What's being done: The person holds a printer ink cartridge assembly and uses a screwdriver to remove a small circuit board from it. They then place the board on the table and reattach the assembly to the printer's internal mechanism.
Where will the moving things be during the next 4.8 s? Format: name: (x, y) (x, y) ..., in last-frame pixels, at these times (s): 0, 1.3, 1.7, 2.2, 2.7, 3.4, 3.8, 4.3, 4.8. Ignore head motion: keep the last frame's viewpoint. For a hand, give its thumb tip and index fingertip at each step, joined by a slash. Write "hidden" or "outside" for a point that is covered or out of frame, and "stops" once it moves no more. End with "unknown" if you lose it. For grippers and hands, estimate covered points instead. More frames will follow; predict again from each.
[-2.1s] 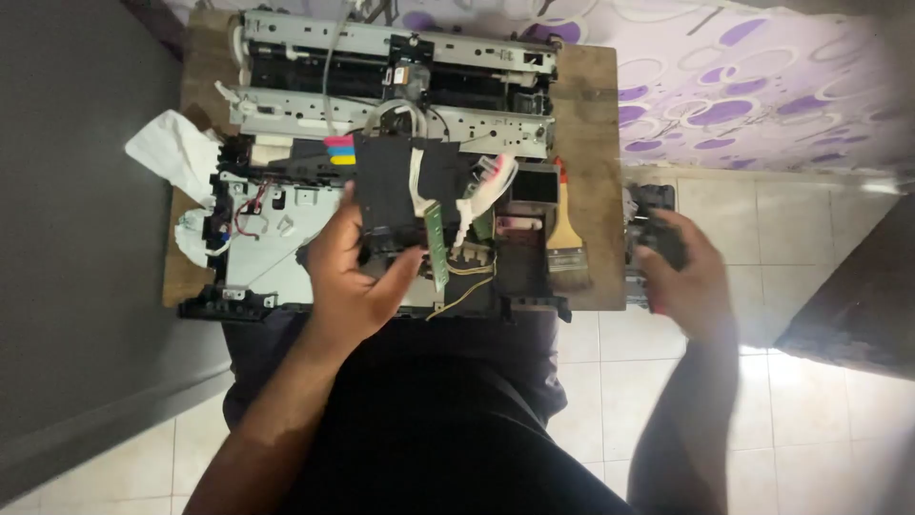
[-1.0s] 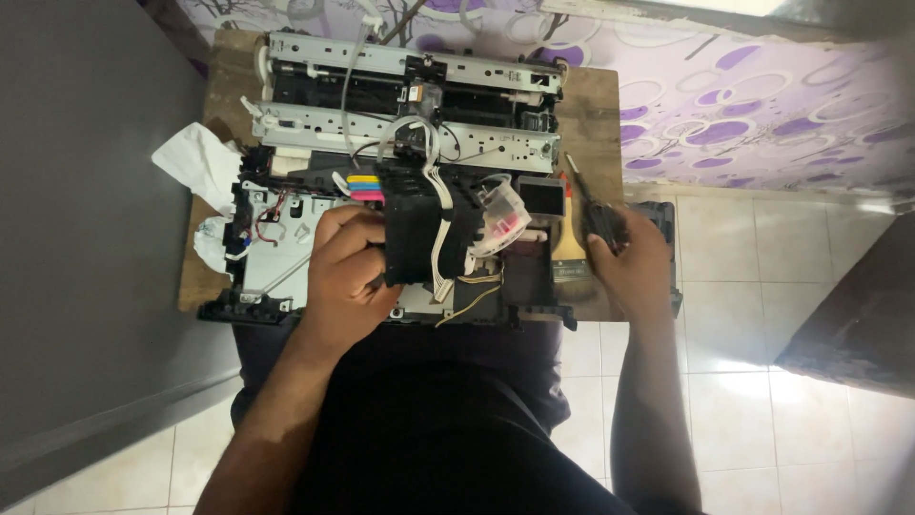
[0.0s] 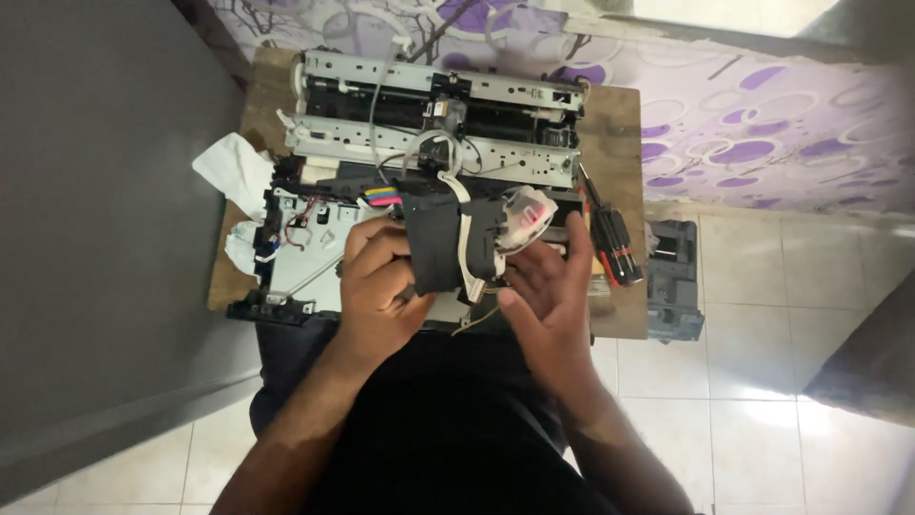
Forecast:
black ink cartridge assembly: (450, 240) (466, 239) (468, 228) (458, 226) (458, 228) (461, 228) (456, 226) (459, 227) (449, 241)
left hand: (434, 263)/(433, 285) (458, 304)/(390, 195) (465, 266)/(413, 190) (446, 262)/(404, 191) (453, 267)/(410, 190) (453, 271)/(405, 196) (451, 270)/(400, 199) (454, 270)/(405, 195) (447, 275)/(382, 178)
right hand: (501, 297)/(581, 221) (521, 266)/(565, 203) (518, 254)/(560, 195) (506, 257)/(545, 194) (494, 263)/(542, 193) (504, 260)/(534, 197) (504, 259)/(535, 196) (505, 253)/(536, 195) (512, 258)/(543, 196)

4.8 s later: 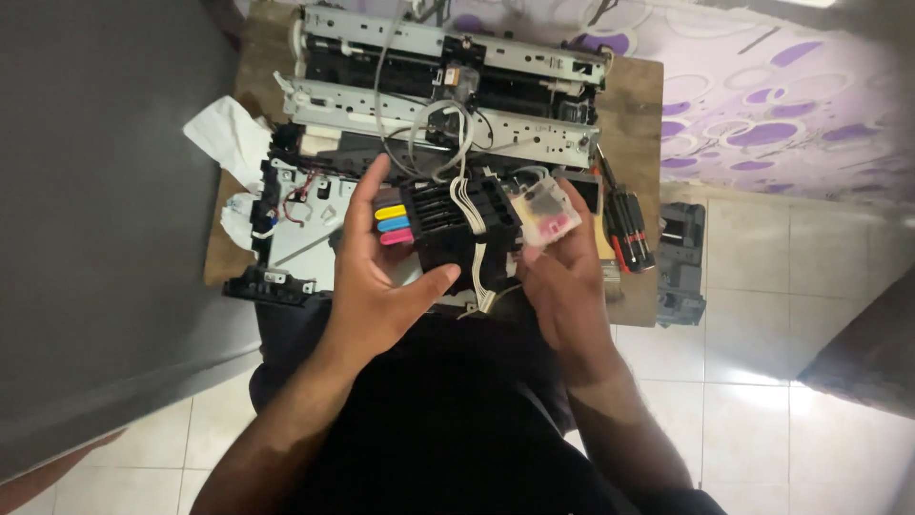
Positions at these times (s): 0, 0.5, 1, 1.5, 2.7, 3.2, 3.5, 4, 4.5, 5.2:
black ink cartridge assembly: (457, 229) (454, 222) (481, 254) (487, 239) (469, 206) (471, 181) (474, 170) (484, 165) stops
small green circuit board: (489, 305) hidden hidden hidden hidden hidden hidden (568, 267) (538, 187) (544, 157)
left hand: (456, 267)/(387, 161) (457, 275)/(402, 190) (473, 308)/(433, 238) (462, 289)/(429, 238) (495, 236)/(454, 152) (488, 209)/(451, 137) (493, 198)/(459, 124) (493, 196)/(472, 121) stops
right hand: (523, 248)/(557, 182) (517, 306)/(607, 222) (439, 319)/(526, 205) (460, 279)/(553, 211) (447, 288)/(550, 217) (501, 242)/(520, 231) (511, 254)/(522, 258) (520, 254)/(536, 255) (509, 247)/(536, 223) (547, 196)/(556, 176)

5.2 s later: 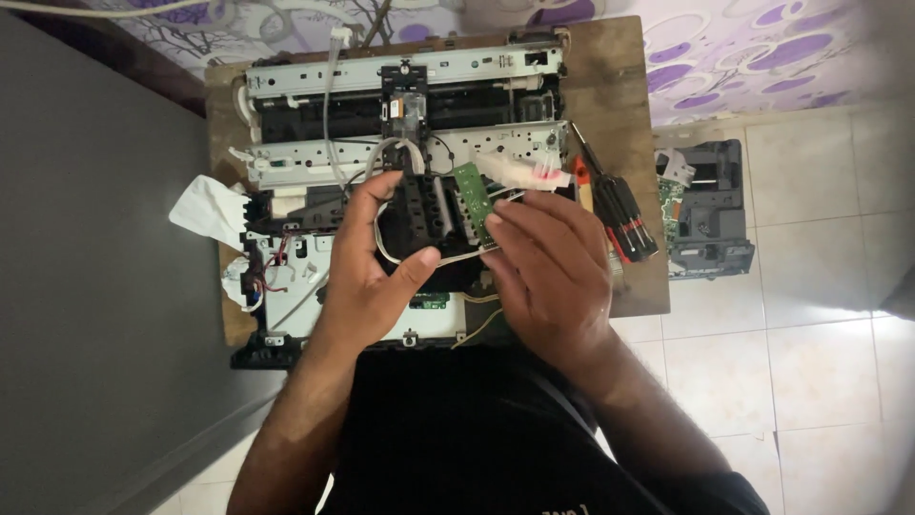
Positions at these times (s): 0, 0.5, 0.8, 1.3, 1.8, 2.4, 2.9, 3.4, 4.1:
black ink cartridge assembly: (426, 217) (423, 223) (426, 224) (427, 223) (429, 224) (432, 230) (431, 231) (432, 231) (426, 247)
small green circuit board: (475, 202) (463, 213) (460, 217) (464, 216) (468, 213) (469, 216) (470, 221) (466, 219) (465, 234)
left hand: (434, 247)/(404, 177) (435, 254)/(404, 180) (437, 258)/(405, 181) (439, 257)/(406, 179) (443, 258)/(407, 183) (449, 266)/(413, 187) (451, 268)/(416, 190) (449, 266)/(411, 193) (442, 277)/(404, 206)
right hand: (486, 240)/(490, 220) (473, 248)/(478, 229) (476, 252)/(470, 244) (487, 236)/(479, 236) (493, 235)/(485, 228) (499, 237)/(485, 243) (514, 243)/(486, 246) (511, 228)/(488, 240) (486, 258)/(480, 261)

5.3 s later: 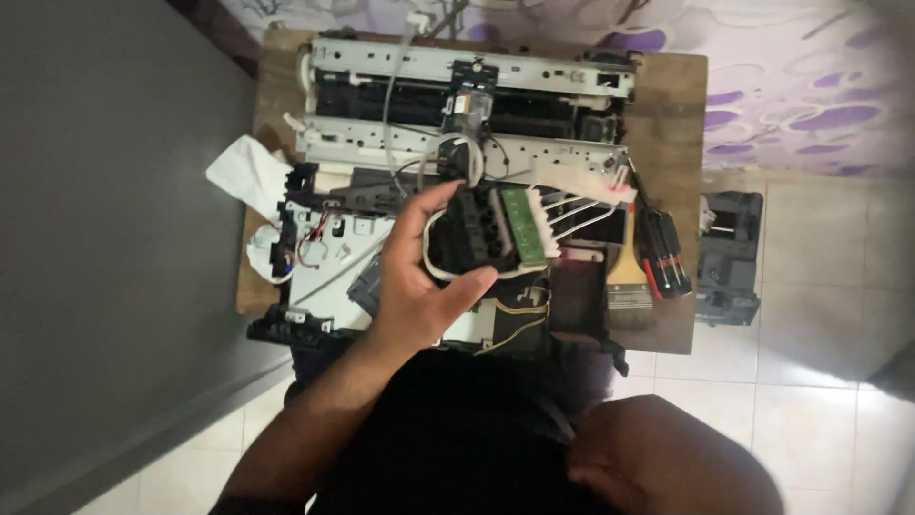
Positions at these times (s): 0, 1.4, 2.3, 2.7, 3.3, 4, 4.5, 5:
black ink cartridge assembly: (479, 232) (486, 251) (469, 256) (465, 247) (464, 243) (470, 247) (474, 247) (486, 264)
small green circuit board: (522, 227) (529, 239) (516, 242) (507, 238) (501, 234) (509, 238) (516, 240) (527, 257)
left hand: (490, 268)/(462, 191) (499, 293)/(470, 201) (487, 301)/(459, 199) (476, 283)/(460, 191) (473, 282)/(454, 196) (480, 281)/(455, 195) (487, 286)/(457, 197) (499, 305)/(463, 219)
right hand: (573, 473)/(573, 481) (554, 284)/(538, 272) (531, 289)/(529, 272) (524, 283)/(520, 270) (512, 263)/(512, 266) (530, 262)/(524, 270) (526, 290)/(550, 250) (528, 298)/(558, 275)

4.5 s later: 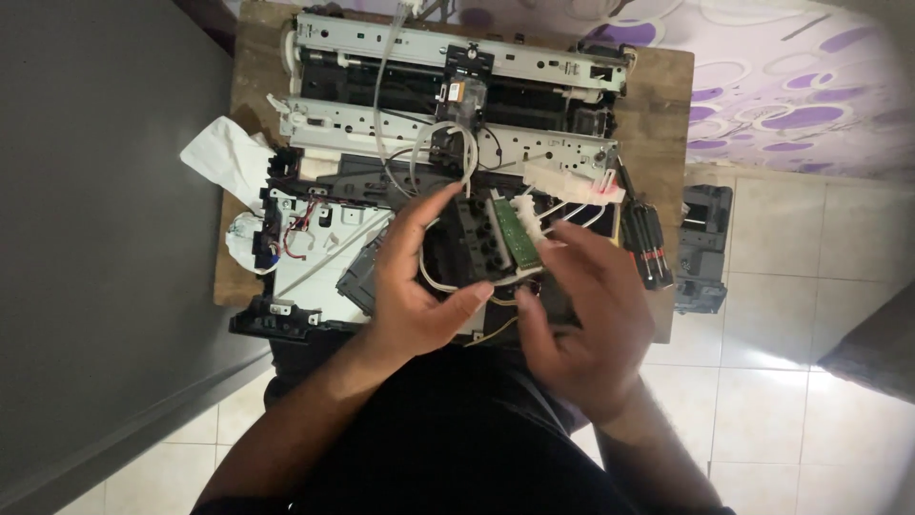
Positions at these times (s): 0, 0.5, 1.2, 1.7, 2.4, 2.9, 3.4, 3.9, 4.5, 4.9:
black ink cartridge assembly: (472, 240) (483, 257) (481, 258) (480, 258) (476, 255) (476, 255) (477, 252) stops
small green circuit board: (515, 233) (523, 250) (521, 256) (535, 257) (522, 251) stops
left hand: (485, 280)/(455, 188) (495, 299)/(459, 210) (508, 307)/(454, 209) (505, 308)/(454, 208) (497, 301)/(447, 203) (494, 305)/(446, 204) (490, 298)/(444, 200) (496, 296)/(456, 203) stops
right hand: (523, 284)/(548, 244) (524, 292)/(554, 268) (519, 304)/(559, 295) (529, 305)/(563, 294) (514, 302)/(553, 291) (515, 294)/(549, 285) (518, 297)/(551, 286) (518, 285)/(551, 281) (517, 292)/(547, 273) (513, 291)/(548, 277)

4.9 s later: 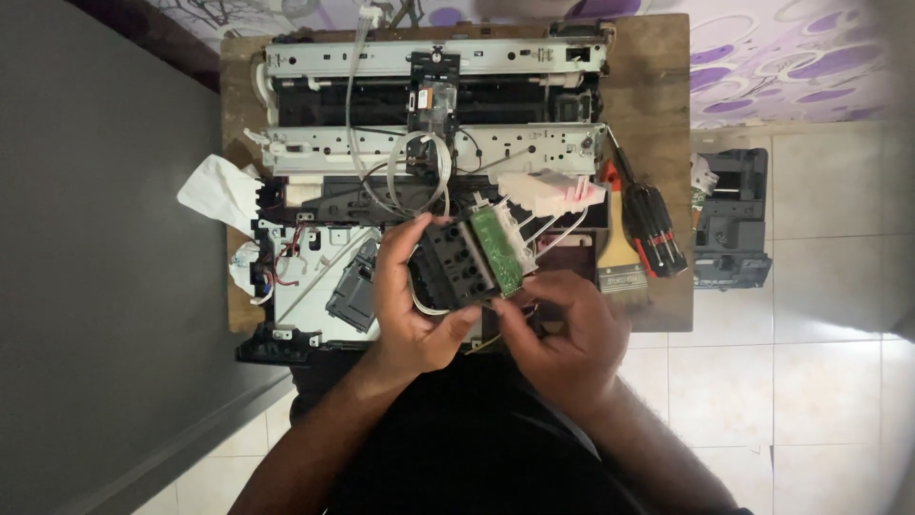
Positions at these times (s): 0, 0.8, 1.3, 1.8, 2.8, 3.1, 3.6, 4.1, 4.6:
black ink cartridge assembly: (456, 263) (454, 267) (454, 270) (459, 272) (453, 270) (450, 269) (446, 270) (433, 255) (414, 253)
small green circuit board: (497, 252) (493, 252) (493, 256) (496, 258) (483, 259) (481, 257) (483, 260) (475, 250) (450, 244)
left hand: (481, 310)/(425, 215) (481, 312)/(424, 219) (484, 317)/(427, 224) (475, 316)/(432, 226) (461, 313)/(426, 223) (461, 310)/(425, 222) (465, 318)/(412, 219) (456, 299)/(408, 206) (414, 282)/(389, 201)
right hand: (498, 300)/(531, 283) (498, 295)/(521, 287) (501, 302)/(523, 291) (509, 303)/(511, 292) (481, 309)/(498, 303) (493, 318)/(497, 292) (528, 321)/(533, 287) (521, 329)/(520, 313) (489, 308)/(510, 316)

